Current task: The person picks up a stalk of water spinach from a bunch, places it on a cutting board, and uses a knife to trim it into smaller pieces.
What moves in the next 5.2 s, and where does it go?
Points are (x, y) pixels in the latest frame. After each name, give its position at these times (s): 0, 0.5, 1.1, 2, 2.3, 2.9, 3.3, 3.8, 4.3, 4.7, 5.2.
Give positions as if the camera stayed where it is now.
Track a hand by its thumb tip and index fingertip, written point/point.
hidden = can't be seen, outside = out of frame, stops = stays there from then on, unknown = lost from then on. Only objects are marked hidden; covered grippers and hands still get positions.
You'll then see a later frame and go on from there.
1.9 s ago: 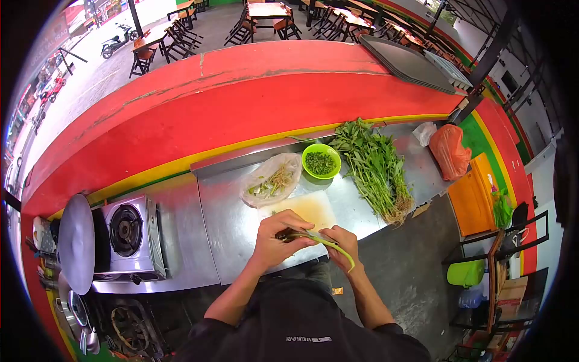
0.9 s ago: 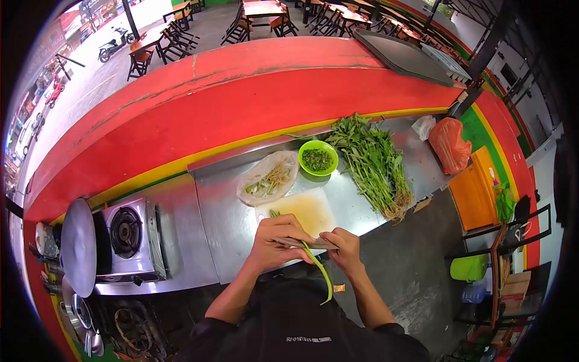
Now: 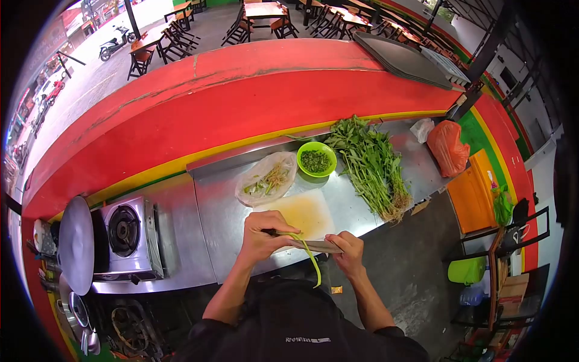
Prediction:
kitchen knife: (320, 246) (323, 246) (319, 238) (312, 231) (309, 229) (351, 206) (339, 210) (327, 205) (331, 204) (332, 227) (339, 226)
water spinach stalk: (304, 243) (304, 241) (300, 229) (289, 220) (286, 220) (273, 227) (277, 225) (289, 232) (276, 223) (278, 212) (282, 223)
left hand: (299, 239)/(296, 226) (300, 238)/(298, 227) (306, 233)/(306, 221) (302, 213)/(299, 216) (300, 211)/(296, 218) (286, 215)/(283, 225) (292, 218)/(291, 222) (302, 228)/(301, 228) (288, 219)/(286, 218) (288, 210)/(289, 204) (304, 218)/(302, 218)
right hand: (331, 243)/(328, 233) (331, 241)/(331, 235) (318, 239)/(321, 233) (310, 249)/(312, 246) (308, 247)/(311, 244) (336, 226)/(335, 236) (321, 227)/(317, 233) (310, 223)/(311, 228) (321, 221)/(321, 222) (331, 241)/(332, 247) (342, 239)/(347, 247)

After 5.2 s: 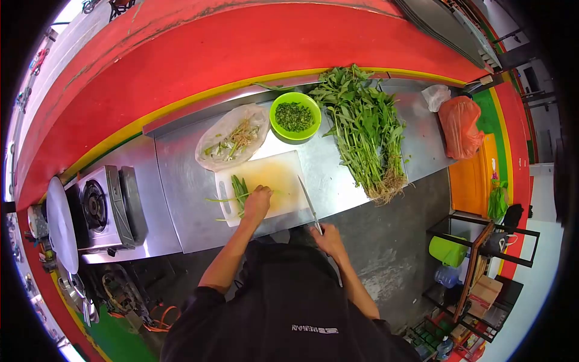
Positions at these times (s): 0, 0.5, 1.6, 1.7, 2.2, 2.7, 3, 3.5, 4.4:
kitchen knife: (311, 206) (302, 209) (304, 200) (304, 201) (301, 198) (300, 192) (297, 195) (297, 196) (292, 192)
left hand: (271, 189)/(270, 189) (270, 189)/(278, 174) stops
right hand: (312, 223)/(317, 232) (311, 228)/(312, 219) (317, 218)/(315, 207) (317, 218)/(315, 206) (311, 218)/(309, 204) (310, 213)/(309, 200) (308, 217)/(306, 203) (306, 215)/(305, 201) (301, 210)/(300, 195)

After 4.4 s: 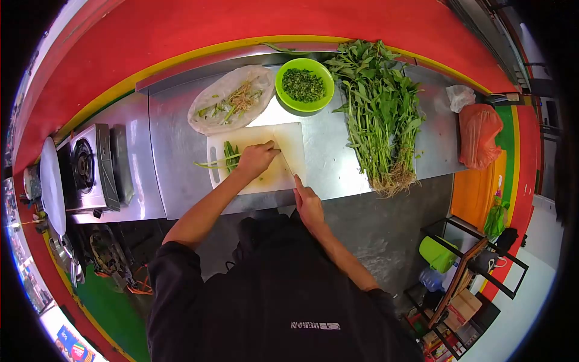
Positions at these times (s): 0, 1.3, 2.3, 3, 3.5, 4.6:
right hand: (296, 190)/(297, 173) (292, 187)/(294, 171) (288, 181)/(289, 166) (288, 184)/(290, 168) (288, 183)/(289, 167) (287, 179)/(288, 163)

